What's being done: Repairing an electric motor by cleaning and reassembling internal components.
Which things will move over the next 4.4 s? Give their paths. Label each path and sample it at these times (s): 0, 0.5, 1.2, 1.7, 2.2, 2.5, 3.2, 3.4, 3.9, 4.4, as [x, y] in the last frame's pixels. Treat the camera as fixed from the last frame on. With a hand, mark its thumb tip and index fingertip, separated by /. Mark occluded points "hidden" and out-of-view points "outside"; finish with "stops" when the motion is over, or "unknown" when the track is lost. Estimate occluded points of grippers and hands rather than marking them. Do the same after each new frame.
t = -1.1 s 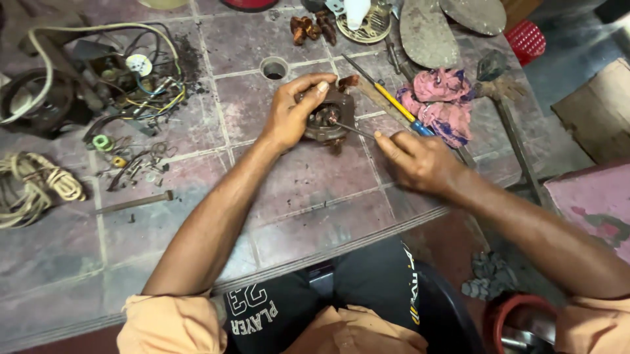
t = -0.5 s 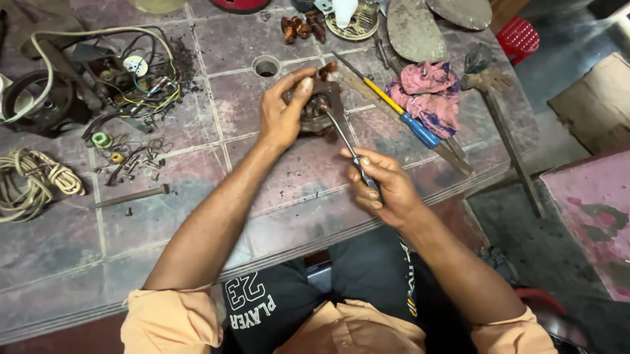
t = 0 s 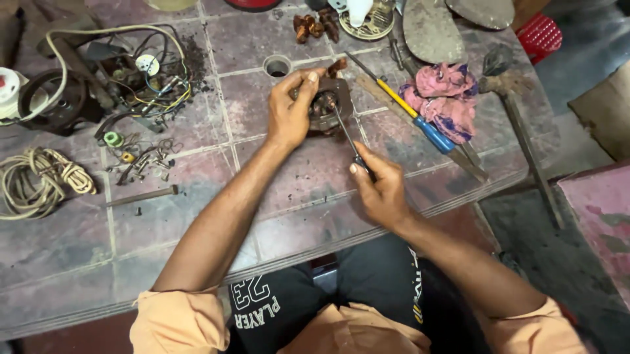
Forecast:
motor stator with copper windings: [329, 105] [317, 103] [317, 104] [322, 105] [319, 101] [315, 104] [315, 110] [324, 112] [347, 110] [344, 107]
black-handled screwdriver: [355, 149] [358, 124] [368, 142] [356, 155] [348, 133] [346, 123] [360, 143] [365, 148] [366, 134] hidden
left hand: [313, 75]/[320, 72] [304, 76]/[317, 75] [310, 80]/[320, 77] [312, 78]/[321, 74] [297, 69]/[313, 71] [295, 75]/[312, 75] [302, 82]/[317, 79] [319, 84]/[327, 79] [371, 148]/[331, 77] [363, 139]/[328, 87]
right hand: [354, 165]/[354, 139] [381, 146]/[362, 118] [374, 160]/[365, 140] [365, 160]/[343, 155] [354, 149]/[349, 123] [364, 137]/[349, 115] [363, 156]/[353, 137] [369, 162]/[361, 143] [380, 151]/[376, 133] [385, 138]/[368, 123]

